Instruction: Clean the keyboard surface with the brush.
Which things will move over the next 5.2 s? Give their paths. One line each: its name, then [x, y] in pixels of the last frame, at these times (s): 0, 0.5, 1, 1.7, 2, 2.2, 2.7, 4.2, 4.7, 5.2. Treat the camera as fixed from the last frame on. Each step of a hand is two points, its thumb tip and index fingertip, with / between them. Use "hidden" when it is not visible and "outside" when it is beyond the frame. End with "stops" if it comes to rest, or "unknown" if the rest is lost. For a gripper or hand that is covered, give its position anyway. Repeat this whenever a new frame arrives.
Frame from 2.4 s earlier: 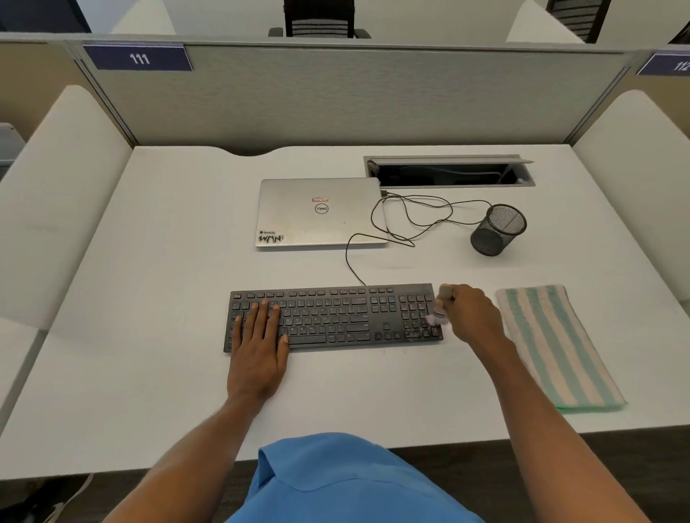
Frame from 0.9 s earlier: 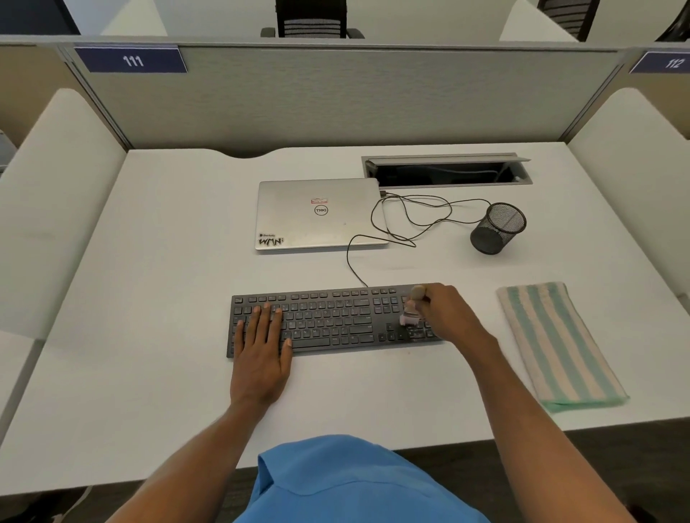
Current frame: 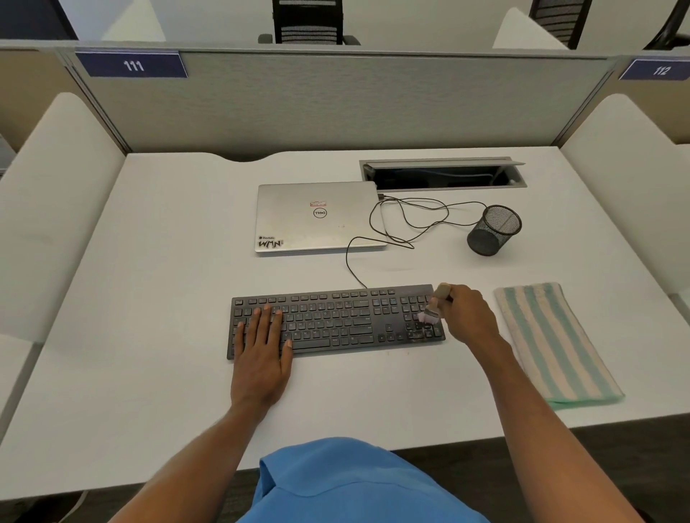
small wooden-handled brush: [436, 304] [440, 300] [450, 303] [456, 314] [460, 316] [464, 328] [456, 315] [452, 319] [451, 312] [452, 305]
right hand: [438, 299]/[434, 308] [447, 286]/[446, 309] [454, 294]/[452, 312] [464, 308]/[456, 325] [470, 309]/[459, 323] [468, 319]/[460, 336] [463, 306]/[455, 323] [459, 307]/[452, 327] [458, 303]/[451, 320] [458, 296]/[451, 313]

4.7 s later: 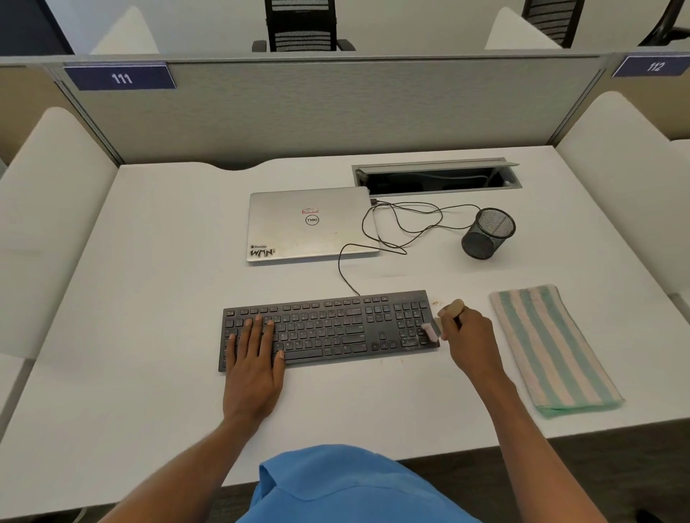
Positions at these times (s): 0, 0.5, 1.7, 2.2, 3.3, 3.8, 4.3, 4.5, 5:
small wooden-handled brush: [443, 319] [444, 312] [437, 322] [438, 323] [438, 325] [433, 321] [435, 314] [431, 320] [427, 324]
right hand: [450, 310]/[443, 327] [450, 303]/[444, 320] [446, 304]/[438, 334] [444, 316]/[437, 330] [444, 307]/[442, 336] [439, 305]/[437, 328] [443, 301]/[437, 324] [435, 308]/[432, 330] [432, 311]/[431, 332]

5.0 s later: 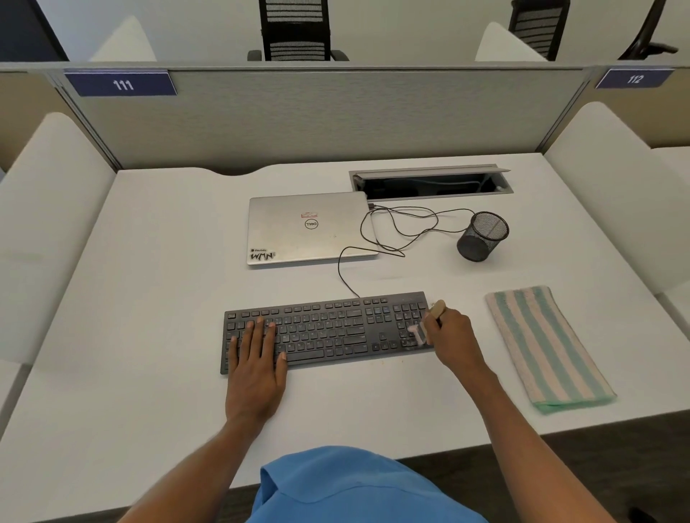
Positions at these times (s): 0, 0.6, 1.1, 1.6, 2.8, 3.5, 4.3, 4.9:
small wooden-handled brush: [427, 324] [413, 310] [415, 325] [413, 318] [409, 319] [438, 314] [435, 316] [434, 329]
right hand: [431, 311]/[431, 331] [418, 306]/[416, 326] [416, 311]/[418, 332] [414, 308]/[413, 326] [415, 318]/[418, 327] [443, 311]/[438, 323] [441, 303]/[437, 327] [441, 308]/[437, 340]

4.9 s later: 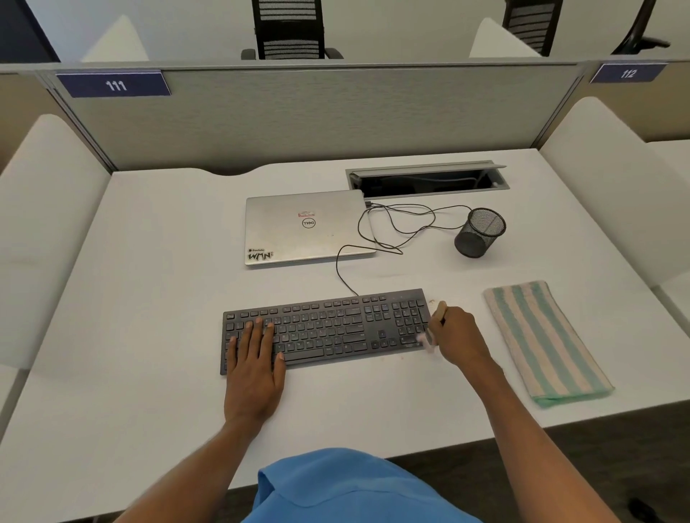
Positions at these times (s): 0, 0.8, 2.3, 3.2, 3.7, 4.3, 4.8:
small wooden-handled brush: [433, 326] [422, 306] [445, 327] [432, 338] [421, 344] [412, 319] [445, 309]
right hand: [440, 305]/[437, 337] [429, 299]/[426, 316] [449, 323]/[439, 334] [434, 338]/[423, 342] [427, 350]/[412, 340] [414, 322]/[403, 322] [447, 305]/[443, 320]

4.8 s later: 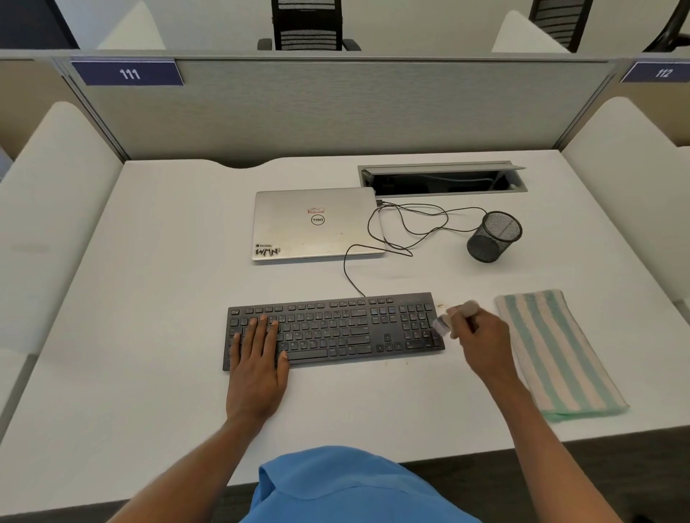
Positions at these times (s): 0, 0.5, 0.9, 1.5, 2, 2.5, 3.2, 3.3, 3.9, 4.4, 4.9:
small wooden-handled brush: [454, 317] [452, 305] [457, 308] [455, 335] [459, 348] [453, 359] [406, 360] [393, 362] [357, 366] [343, 364] [323, 370]
right hand: [456, 312]/[451, 328] [457, 304]/[449, 313] [462, 306]/[453, 315] [459, 331]/[451, 344] [461, 343]/[454, 351] [454, 355]/[446, 358] [409, 359]/[399, 363] [398, 362]/[388, 365] [366, 365]/[355, 370] [347, 364]/[338, 370] [325, 368]/[317, 377]

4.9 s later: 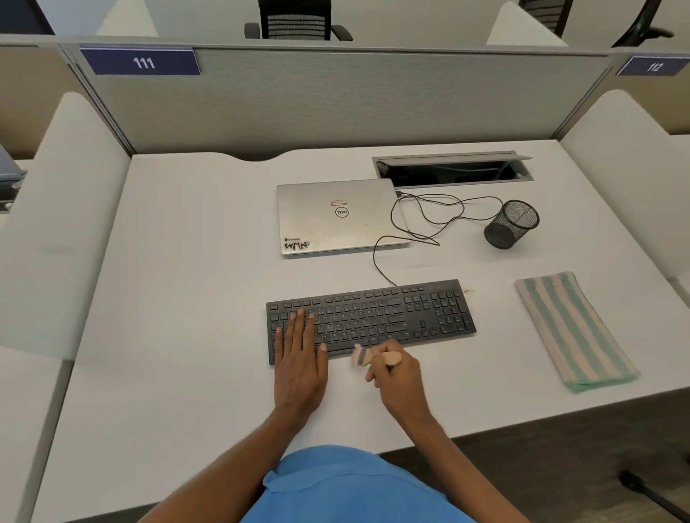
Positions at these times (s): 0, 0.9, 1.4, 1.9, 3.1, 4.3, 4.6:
small wooden-handled brush: [376, 357] [333, 358] [307, 358] [285, 367] [360, 343] [503, 288] [509, 271]
left hand: [318, 345]/[308, 316] [257, 362]/[251, 336] [257, 363]/[251, 337] [256, 363]/[250, 337] [257, 361]/[249, 337] [386, 314]/[381, 290] [411, 308]/[404, 284]
right hand: [377, 355]/[372, 365] [332, 355]/[329, 366] [304, 357]/[301, 367] [283, 362]/[278, 369] [363, 340]/[355, 345] [503, 301]/[505, 287] [510, 282]/[509, 275]

